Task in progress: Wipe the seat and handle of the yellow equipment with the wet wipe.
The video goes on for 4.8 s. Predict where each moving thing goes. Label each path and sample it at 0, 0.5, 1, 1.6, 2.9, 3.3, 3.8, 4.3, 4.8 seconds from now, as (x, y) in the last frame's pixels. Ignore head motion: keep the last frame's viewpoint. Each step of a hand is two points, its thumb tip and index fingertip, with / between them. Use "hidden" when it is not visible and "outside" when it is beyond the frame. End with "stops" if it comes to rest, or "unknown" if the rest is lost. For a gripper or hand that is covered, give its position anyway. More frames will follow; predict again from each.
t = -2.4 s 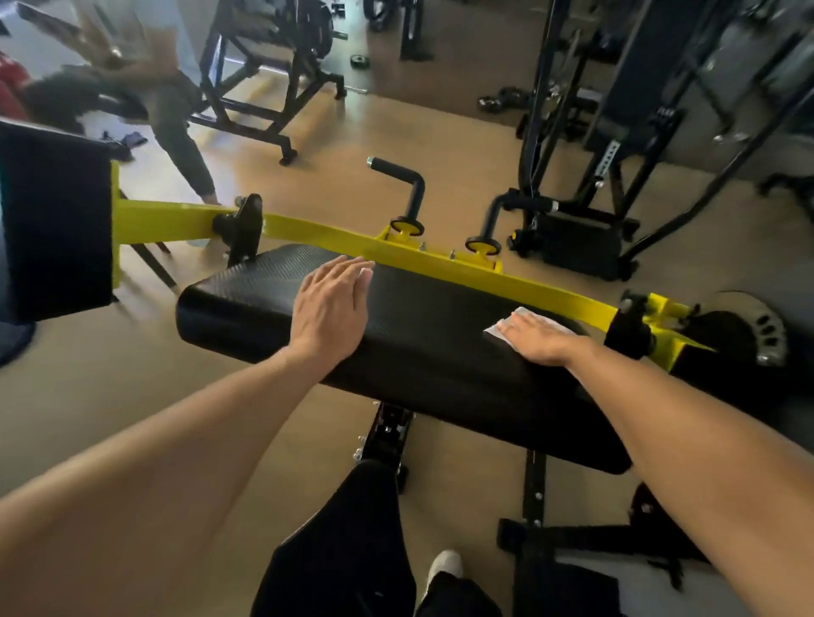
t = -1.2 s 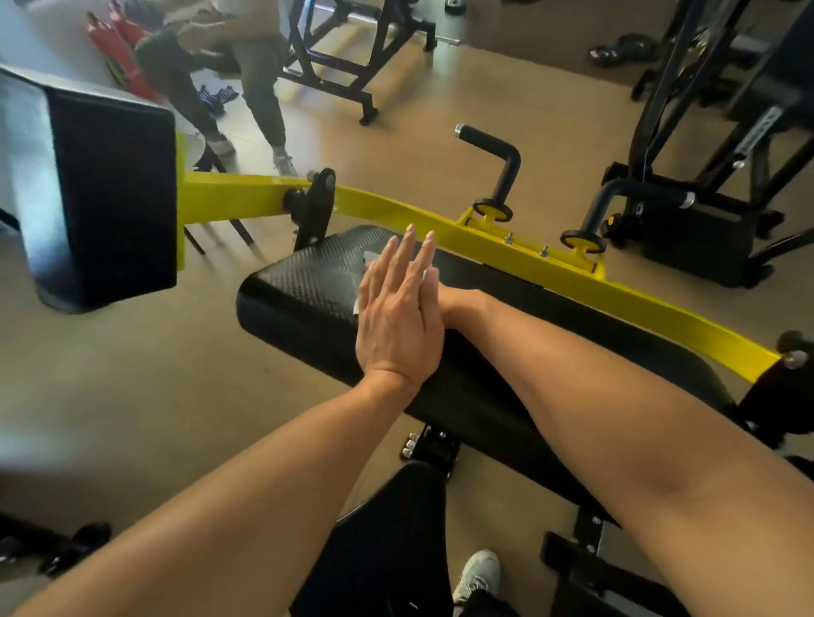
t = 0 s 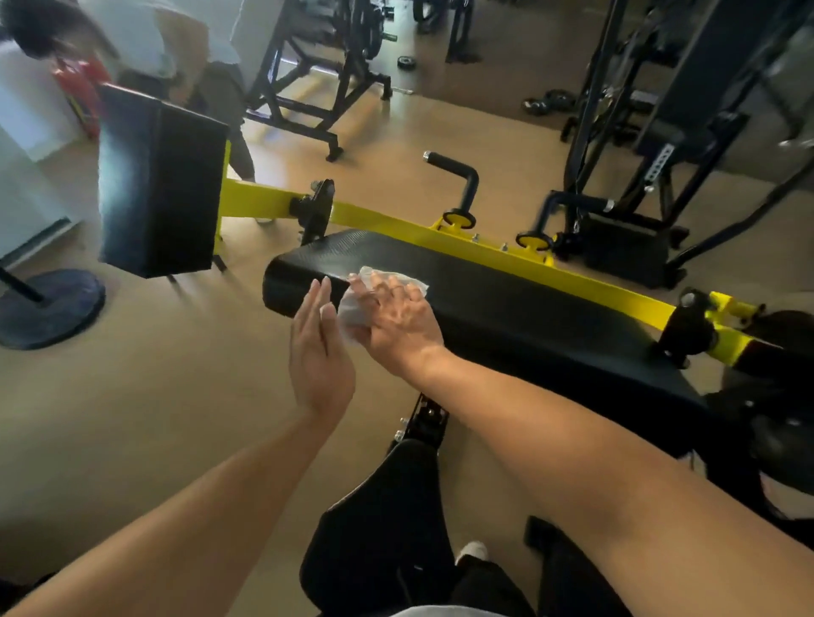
large white wet wipe: (379, 295) (658, 408) (602, 356) (380, 296) (557, 365) (455, 329) (341, 292) (348, 264) (504, 298)
small white folded wipe: hidden (503, 338) (499, 339) (293, 349) (443, 381) (350, 411) (272, 407) (312, 227) (386, 242)
left hand: (324, 307)/(324, 283) (604, 343)/(619, 324) (575, 295)/(580, 283) (291, 348)/(288, 329) (431, 353)/(439, 331) (336, 402)/(339, 374) (259, 400)/(264, 373) (304, 188)/(322, 182) (390, 206)/(413, 208)
right hand: (355, 323)/(359, 276) (644, 408)/(667, 386) (572, 357)/(585, 345) (377, 320)/(363, 274) (538, 370)/(563, 342) (434, 339)/(461, 302) (327, 321)/(337, 270) (306, 255)/(321, 248) (472, 282)/(493, 292)

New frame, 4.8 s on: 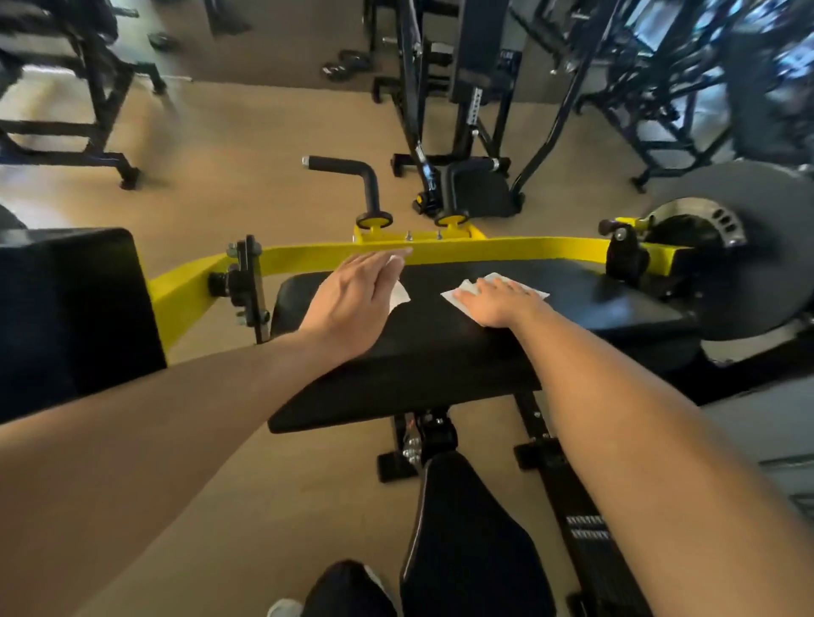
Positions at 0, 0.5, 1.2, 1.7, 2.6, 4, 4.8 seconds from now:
large white wet wipe: (490, 293) (450, 266) (376, 161) (355, 167) (344, 172) (355, 173) (380, 194)
small white folded wipe: (398, 296) (344, 286) (318, 208) (305, 194) (283, 215) (289, 223) (289, 222)
black L-shaped machine handle: (462, 167) (462, 167) (462, 167) (474, 154) (484, 159) stops
left hand: (396, 256)/(406, 245) (373, 204)/(377, 219) (308, 180)/(320, 189) (295, 166)/(303, 174) (303, 145)/(314, 150) stops
right hand: (462, 291)/(466, 288) (435, 272)/(435, 273) (383, 147)/(382, 158) (340, 147)/(350, 160) (338, 159)/(342, 161) (357, 182)/(362, 164) (374, 190)/(390, 185)

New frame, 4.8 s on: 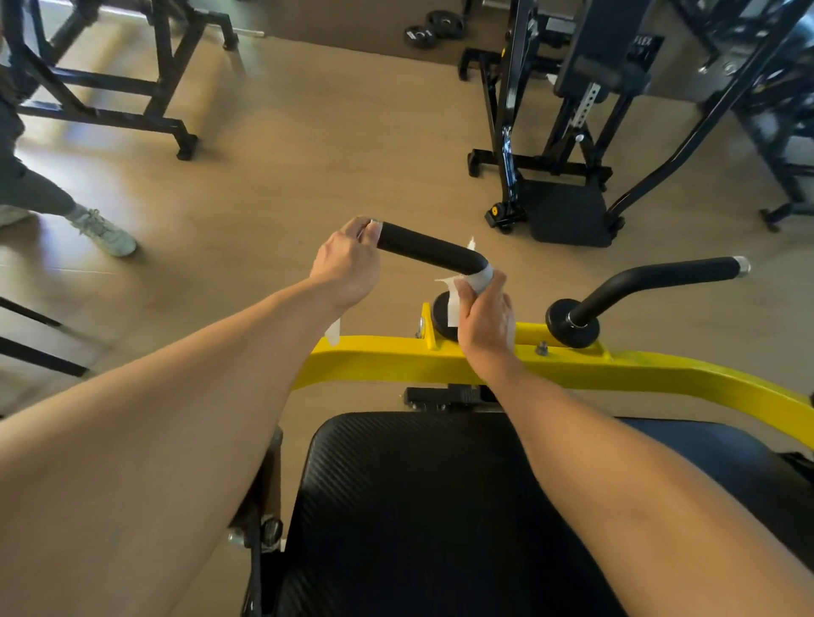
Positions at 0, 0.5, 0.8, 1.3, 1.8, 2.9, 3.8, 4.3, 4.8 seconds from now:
large white wet wipe: (468, 285) (464, 294) (481, 266) (469, 282) (475, 281) (479, 264) (420, 245) (451, 267) (458, 312)
black L-shaped machine handle: (452, 256) (454, 257) (455, 258) (455, 258) (452, 257) (451, 257) (435, 249) (442, 254) (454, 257)
right hand: (462, 283)/(484, 271) (456, 293)/(480, 278) (463, 275)/(483, 261) (452, 286)/(474, 265) (469, 291)/(487, 266) (457, 274)/(477, 253) (420, 265)/(421, 223) (445, 272)/(450, 232) (460, 305)/(470, 302)

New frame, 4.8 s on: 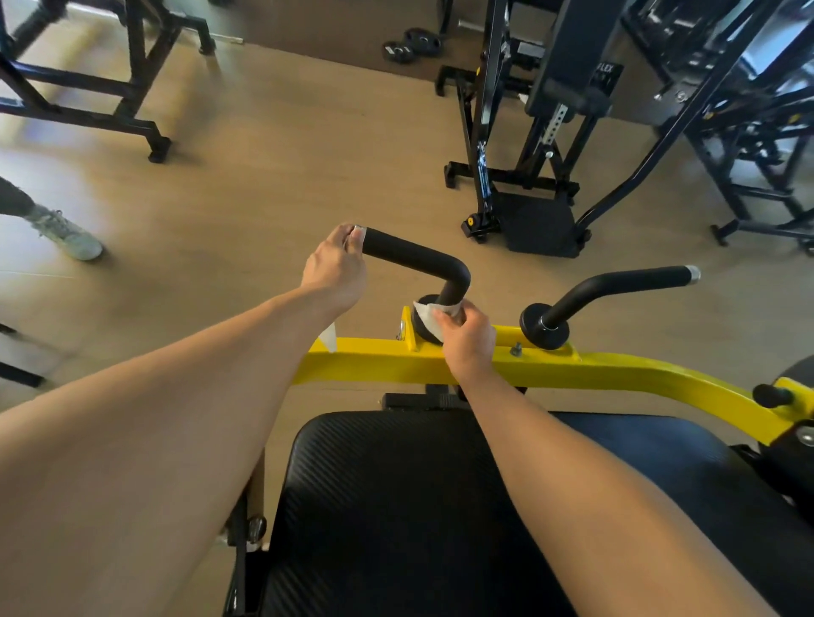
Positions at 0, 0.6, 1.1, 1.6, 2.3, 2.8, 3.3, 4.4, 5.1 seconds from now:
large white wet wipe: (438, 315) (436, 270) (456, 285) (643, 268) (595, 287) (576, 282) (573, 287) (647, 284) (646, 286)
small white folded wipe: (328, 337) (376, 203) (467, 213) (462, 236) (392, 245) (388, 246) (390, 249) stops
black L-shaped machine handle: (434, 262) (429, 261) (430, 259) (418, 257) (418, 258) (414, 257) (418, 258) stops
left hand: (353, 226)/(354, 225) (383, 204)/(381, 185) (464, 215)/(466, 225) (459, 237)/(464, 244) (462, 235)/(464, 242) (454, 239)/(459, 242) (467, 237)/(452, 247) (500, 281)/(453, 255) (498, 283)/(452, 257)
right hand: (439, 308)/(448, 306) (420, 272)/(432, 248) (456, 269)/(460, 290) (617, 275)/(611, 259) (591, 299)/(576, 280) (552, 328)/(554, 302) (555, 322)/(557, 309) (663, 266)/(647, 283) (648, 274)/(636, 277)

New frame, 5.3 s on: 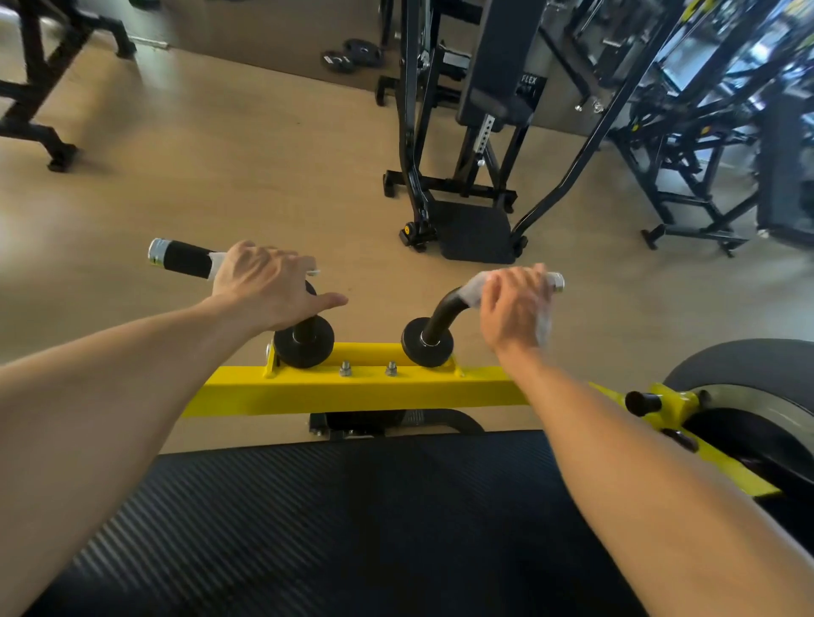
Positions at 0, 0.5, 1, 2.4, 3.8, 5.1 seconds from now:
large white wet wipe: (499, 291) (512, 283) (439, 308) (475, 301) (439, 309) (437, 325)
small white folded wipe: (219, 263) (219, 264) (218, 265) (217, 264) (216, 263) (158, 246)
left hand: (351, 294)/(313, 267) (352, 294)/(315, 266) (349, 298)/(311, 271) (326, 266)/(307, 279) (326, 269)/(308, 279) (279, 245)/(264, 268)
right hand: (495, 276)/(492, 292) (523, 266)/(514, 286) (428, 345)/(423, 320) (463, 308)/(462, 281) (436, 345)/(433, 326) (435, 338)/(434, 324)

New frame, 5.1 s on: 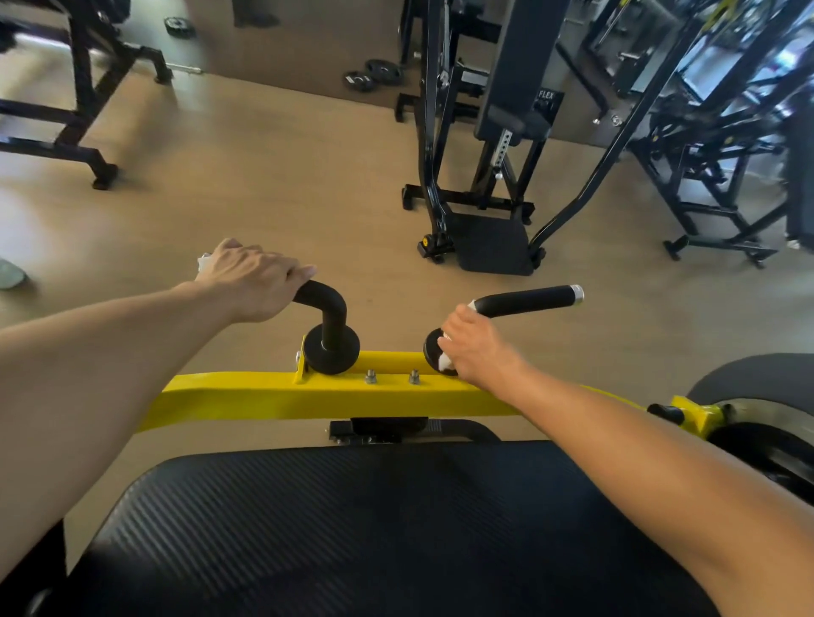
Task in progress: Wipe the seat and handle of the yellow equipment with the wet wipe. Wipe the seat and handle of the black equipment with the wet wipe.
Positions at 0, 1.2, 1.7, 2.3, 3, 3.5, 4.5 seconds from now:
large white wet wipe: (458, 337) (250, 285) (229, 280) (328, 294) (327, 276) (313, 306) outside
small white folded wipe: (205, 263) (200, 252) (197, 253) (212, 279) (244, 319) (264, 336) outside
black L-shaped machine handle: (301, 290) (302, 289) (298, 287) (307, 265) (312, 252) stops
black L-shaped machine handle: (506, 303) (493, 304) (493, 304) (496, 282) (462, 266) stops
left hand: (311, 261)/(297, 282) (209, 238)/(216, 269) (210, 235)/(218, 262) (225, 265)/(226, 285) (245, 310)/(257, 324) (266, 327)/(280, 337) outside
right hand: (456, 349)/(455, 336) (259, 287)/(262, 250) (252, 284)/(247, 239) (324, 297)/(342, 284) (333, 278)/(346, 272) (322, 300)/(323, 293) outside

